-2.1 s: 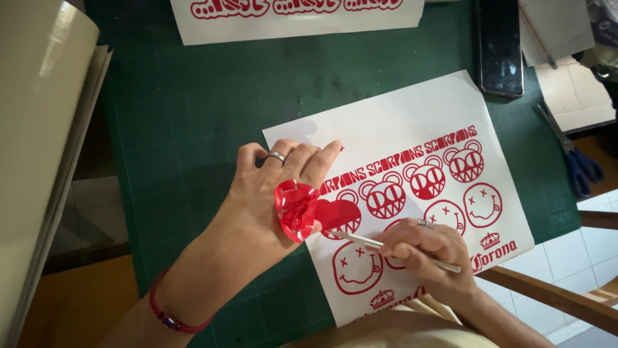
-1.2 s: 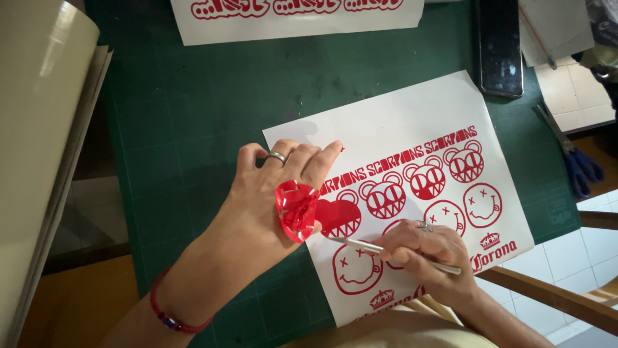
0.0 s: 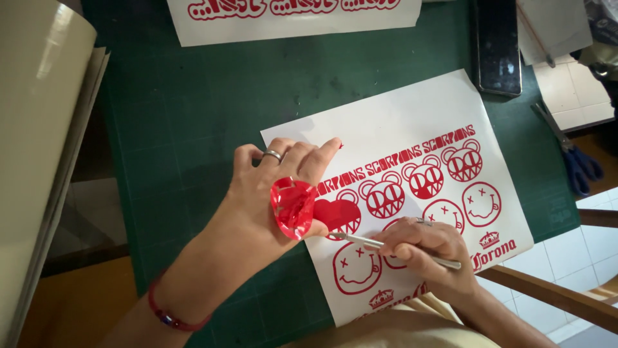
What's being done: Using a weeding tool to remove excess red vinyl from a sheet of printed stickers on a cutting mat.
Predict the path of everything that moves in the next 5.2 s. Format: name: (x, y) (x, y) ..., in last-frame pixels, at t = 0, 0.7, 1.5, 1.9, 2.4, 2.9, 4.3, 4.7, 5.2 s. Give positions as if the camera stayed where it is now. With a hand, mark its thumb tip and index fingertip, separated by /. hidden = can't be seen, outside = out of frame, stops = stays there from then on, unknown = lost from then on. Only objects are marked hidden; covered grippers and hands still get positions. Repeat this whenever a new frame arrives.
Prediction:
silver craft knife: (394, 249) (396, 239) (394, 240) (394, 241) (394, 241) (395, 243) (387, 260) (396, 250) (393, 247)
left hand: (328, 229)/(332, 146) (328, 212)/(330, 144) (326, 219)/(329, 145) (327, 217)/(330, 144) (323, 225)/(330, 146) (322, 221)/(330, 146) (311, 212)/(330, 147) (323, 222)/(331, 146) (323, 229)/(331, 147)
right hand: (399, 246)/(382, 251) (402, 229)/(387, 240) (400, 229)/(383, 240) (402, 229)/(383, 240) (402, 230)/(384, 242) (404, 233)/(384, 244) (396, 262)/(377, 269) (408, 251)/(382, 252) (404, 248)/(383, 243)

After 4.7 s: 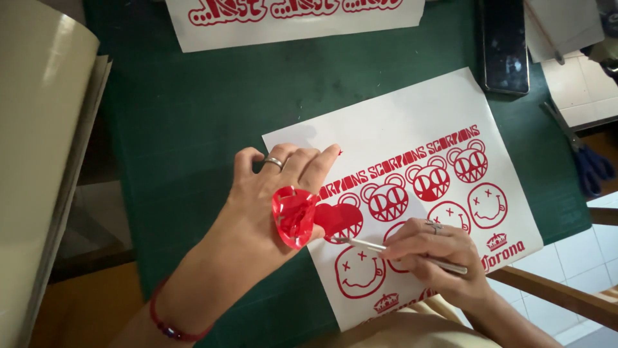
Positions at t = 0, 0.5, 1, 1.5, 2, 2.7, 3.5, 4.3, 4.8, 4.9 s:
left hand: (326, 226)/(332, 150) (326, 233)/(333, 151) (327, 236)/(333, 150) (328, 238)/(333, 152) (328, 236)/(333, 150) (333, 231)/(339, 160) stops
right hand: (411, 255)/(385, 256) (408, 252)/(386, 247) (406, 250)/(386, 248) (409, 250)/(386, 248) (406, 250)/(384, 249) (413, 240)/(394, 250) (408, 244)/(386, 250) (412, 239)/(388, 247) (409, 240)/(384, 248) (408, 241)/(385, 249)

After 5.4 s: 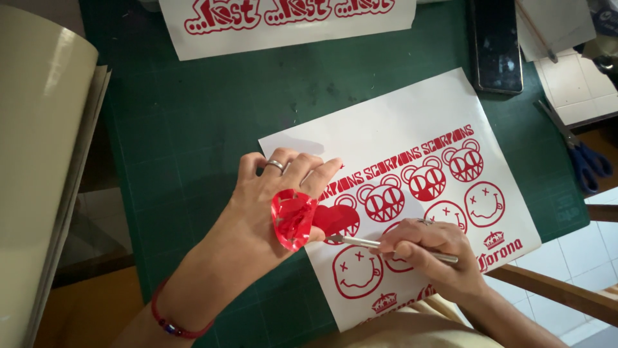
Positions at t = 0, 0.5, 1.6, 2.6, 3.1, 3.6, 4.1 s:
silver craft knife: (392, 247) (391, 255) (373, 282) (373, 282) (375, 283) (378, 282) (385, 281)
left hand: (324, 231)/(334, 162) (318, 232)/(332, 162) (312, 223)/(333, 163) (318, 225)/(333, 164) (321, 235)/(332, 165) (316, 230)/(333, 165) (319, 227)/(334, 165)
right hand: (404, 239)/(380, 249) (402, 256)/(382, 260) (369, 304)/(366, 284) (369, 300)/(365, 281) (369, 302)/(368, 282) (376, 291)/(366, 283) (385, 292)/(372, 281)

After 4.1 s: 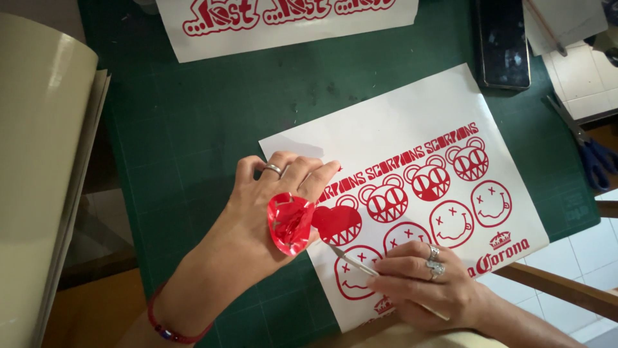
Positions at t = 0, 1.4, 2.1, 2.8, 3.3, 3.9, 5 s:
silver craft knife: (386, 281) (386, 278) (400, 257) (406, 265) (391, 280) (387, 276) (386, 273)
white sheet with red bear and smiley stickers: (400, 201) (400, 201) (400, 201) (412, 197) (407, 196) stops
crumpled wad of red vinyl scraps: (291, 223) (293, 222) (261, 212) (270, 267) (280, 271) stops
left hand: (319, 227)/(333, 164) (322, 219)/(332, 164) (306, 205)/(293, 128) (326, 223)/(286, 173) (321, 219)/(298, 170) (315, 209)/(296, 173) (330, 211)/(295, 175)
right hand: (386, 292)/(373, 281) (385, 289)/(372, 277) (410, 263)/(389, 261) (414, 270)/(392, 273) (394, 285)/(378, 286) (390, 281)/(372, 280) (392, 279)/(371, 277)

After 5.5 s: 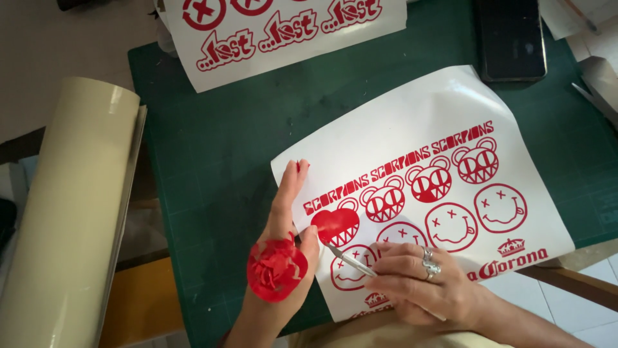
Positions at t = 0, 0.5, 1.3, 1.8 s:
left hand: (326, 215)/(293, 174) (327, 219)/(294, 176) (327, 226)/(297, 177) (337, 227)/(300, 180)

